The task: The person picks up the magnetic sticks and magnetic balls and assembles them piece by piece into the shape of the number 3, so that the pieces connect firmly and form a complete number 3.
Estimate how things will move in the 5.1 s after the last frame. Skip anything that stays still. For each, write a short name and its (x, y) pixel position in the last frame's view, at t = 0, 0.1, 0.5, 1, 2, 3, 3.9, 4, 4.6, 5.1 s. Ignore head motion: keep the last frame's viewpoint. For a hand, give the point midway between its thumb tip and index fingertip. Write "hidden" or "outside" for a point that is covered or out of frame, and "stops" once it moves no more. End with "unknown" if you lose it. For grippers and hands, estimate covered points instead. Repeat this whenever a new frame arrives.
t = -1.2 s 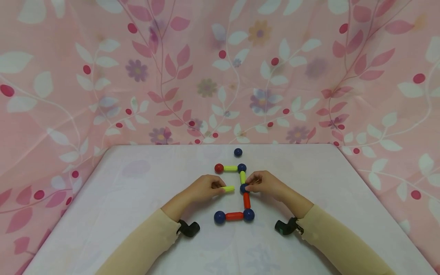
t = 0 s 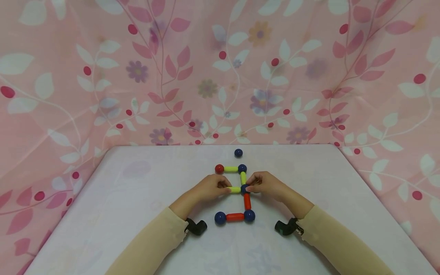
dark blue magnetic ball: (239, 154) (239, 154) (239, 154) (239, 154) (239, 154) (239, 152) (239, 150) (237, 151) (229, 157) (225, 166)
left hand: (230, 191) (230, 191) (230, 191) (231, 188) (233, 153) (239, 152) (238, 150) (237, 150) (229, 157) (225, 166)

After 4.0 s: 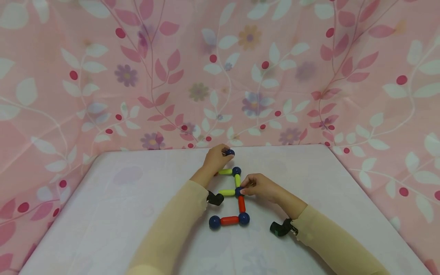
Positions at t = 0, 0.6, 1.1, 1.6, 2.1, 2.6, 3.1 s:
dark blue magnetic ball: (230, 154) (222, 161) (218, 169) (212, 182) (212, 192) (213, 195) (214, 195)
left hand: (230, 153) (223, 160) (218, 169) (214, 183) (213, 193) stops

